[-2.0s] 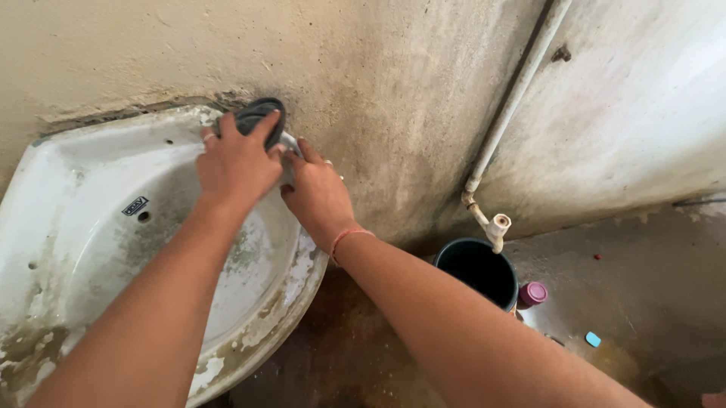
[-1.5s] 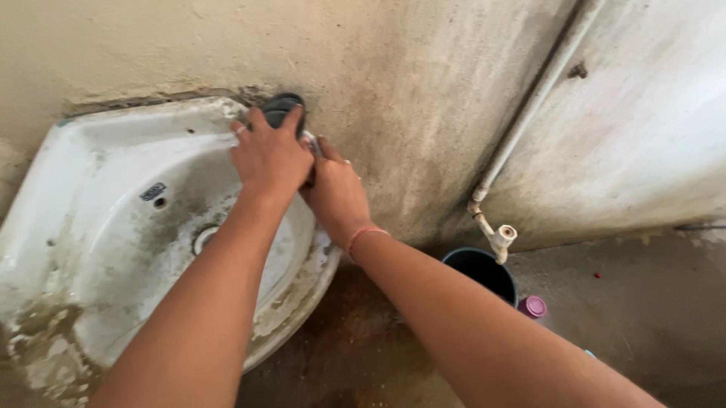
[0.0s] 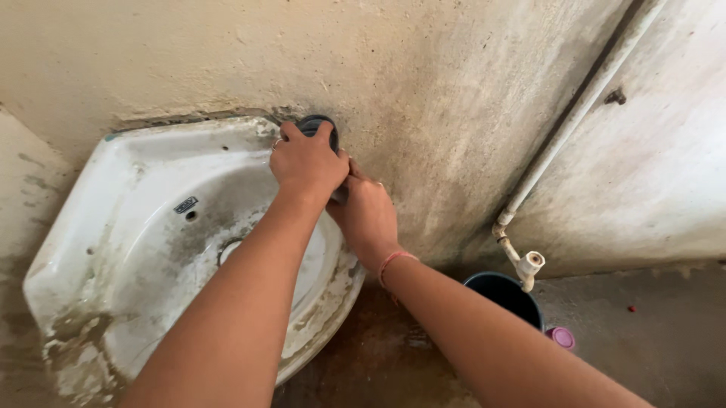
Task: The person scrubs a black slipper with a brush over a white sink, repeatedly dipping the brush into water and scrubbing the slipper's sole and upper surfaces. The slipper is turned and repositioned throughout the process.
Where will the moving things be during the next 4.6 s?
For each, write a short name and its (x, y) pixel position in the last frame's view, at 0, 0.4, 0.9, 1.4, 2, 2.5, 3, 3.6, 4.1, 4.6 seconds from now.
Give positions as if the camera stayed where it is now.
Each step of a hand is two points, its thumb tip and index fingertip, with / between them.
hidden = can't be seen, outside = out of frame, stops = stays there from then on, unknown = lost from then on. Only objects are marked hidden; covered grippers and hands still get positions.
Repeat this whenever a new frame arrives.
left hand: (341, 153)/(325, 129) (342, 157)/(329, 130) (337, 154)/(321, 127) (339, 162)/(325, 133) (342, 161)/(326, 133) (334, 156)/(319, 129) (335, 166)/(324, 135) (334, 167)/(323, 136) (337, 166)/(322, 136) (328, 166)/(316, 131)

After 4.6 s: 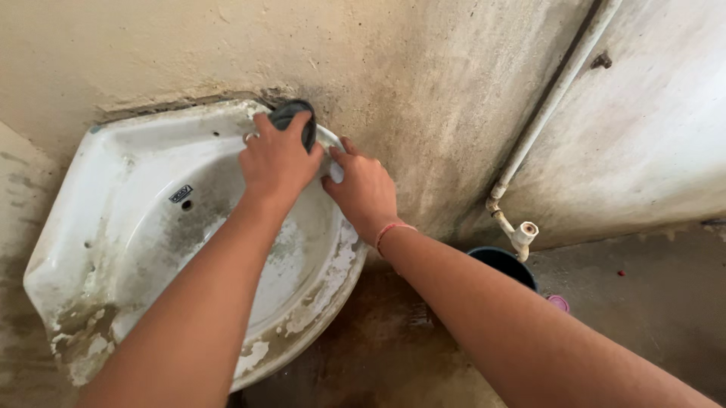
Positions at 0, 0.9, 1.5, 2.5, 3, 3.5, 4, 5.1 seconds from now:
black oval scrub brush: (290, 124) (274, 128) (269, 142) (252, 108) (249, 103) (193, 99) (176, 105) (65, 145)
left hand: (318, 149)/(303, 114) (295, 159)/(291, 122) (284, 178)/(293, 140) (250, 151)/(275, 114) (240, 145)/(265, 105) (202, 137)/(197, 95) (181, 137)/(184, 107) (58, 173)/(62, 144)
right hand: (327, 182)/(331, 152) (331, 182)/(335, 149) (330, 183)/(334, 150) (332, 187)/(336, 154) (289, 146)/(298, 96) (213, 128)/(197, 82) (205, 135)/(192, 97) (111, 160)/(82, 133)

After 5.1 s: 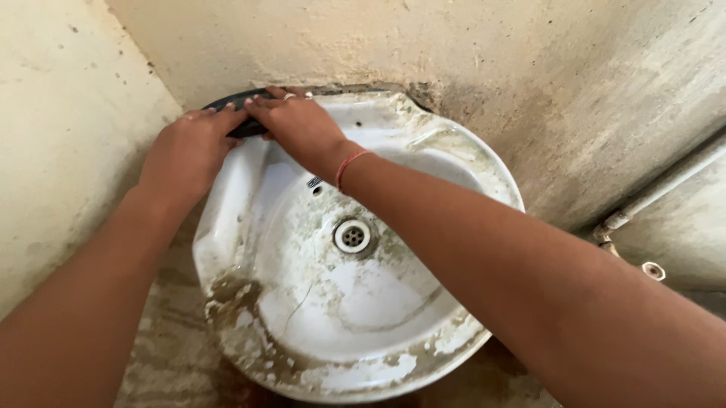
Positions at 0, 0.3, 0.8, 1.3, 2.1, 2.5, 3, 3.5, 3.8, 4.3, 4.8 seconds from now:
black oval scrub brush: (240, 114) (212, 166) (216, 161) (218, 228) (251, 294) (262, 315) (346, 280) (381, 252) (374, 242) (374, 250) (368, 233)
left hand: (237, 142)/(243, 114) (208, 198)/(212, 162) (207, 194)/(206, 167) (219, 276)/(210, 235) (237, 285)/(220, 282) (235, 294)/(204, 312) (334, 271)/(310, 272) (398, 279)/(362, 245) (382, 274)/(353, 236) (380, 280)/(365, 244) (353, 246)/(329, 235)
right hand: (270, 133)/(250, 104) (243, 181)/(222, 154) (247, 172)/(225, 146) (252, 241)/(219, 220) (263, 303)/(247, 276) (266, 308)/(256, 282) (366, 260)/(356, 241) (398, 240)/(390, 228) (387, 244)/(386, 231) (394, 237)/(391, 229) (403, 232)/(400, 211)

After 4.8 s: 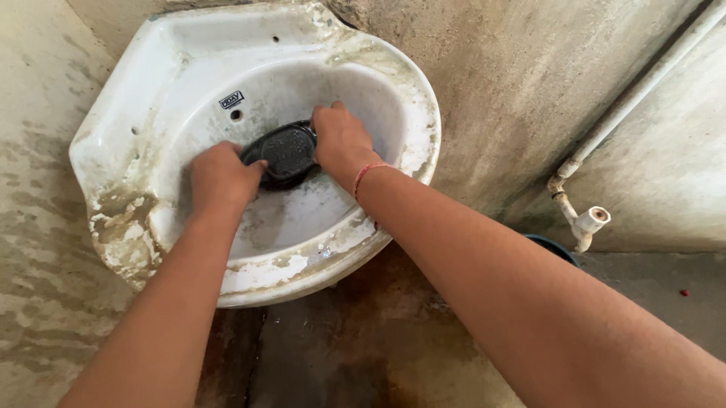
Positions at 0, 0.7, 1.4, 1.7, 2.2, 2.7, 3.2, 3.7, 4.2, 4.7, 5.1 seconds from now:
black oval scrub brush: (284, 152) (290, 176) (289, 167) (290, 168) (292, 165) (291, 165) (294, 165) stops
left hand: (267, 165)/(243, 153) (250, 177)/(235, 169) (248, 170)/(242, 165) (251, 171)/(241, 165) (253, 169)/(245, 165) (255, 173)/(245, 167) (255, 169)/(247, 165) (258, 172)/(248, 164) (259, 167)/(249, 161) stops
right hand: (320, 151)/(317, 129) (331, 137)/(331, 131) (329, 137)/(333, 130) (333, 137)/(335, 132) (333, 134)/(333, 131) (336, 134)/(334, 130) (335, 135)/(336, 130) (336, 133)/(336, 133) (333, 136)/(336, 131) stops

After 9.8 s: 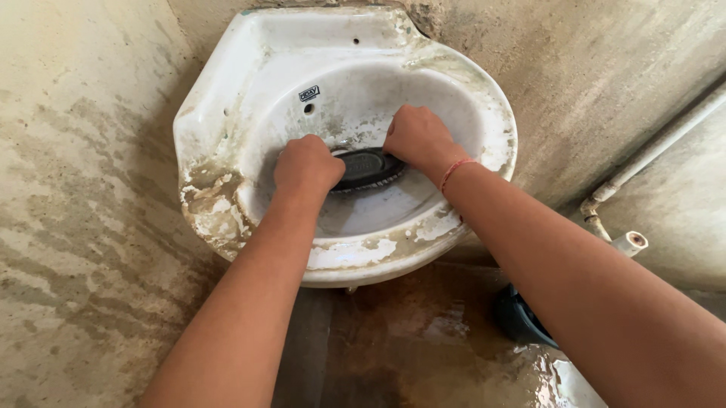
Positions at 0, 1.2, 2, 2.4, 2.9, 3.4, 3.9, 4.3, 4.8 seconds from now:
black oval scrub brush: (363, 168) (355, 158) (367, 163) (358, 126) (359, 103) (354, 82) (359, 79) (366, 78) (344, 80)
left hand: (330, 165)/(323, 159) (336, 173)/(328, 167) (348, 169)/(335, 150) (339, 153)/(328, 121) (336, 110)/(326, 94) (333, 90)/(325, 72) (338, 87)/(334, 58) (343, 93)/(335, 58) (326, 92)/(318, 57)
right hand: (392, 145)/(391, 142) (377, 146)/(397, 129) (381, 150)/(386, 140) (382, 127)/(388, 99) (382, 110)/(391, 76) (378, 81)/(386, 58) (389, 76)/(391, 52) (390, 75)/(395, 51) (372, 78)/(376, 53)

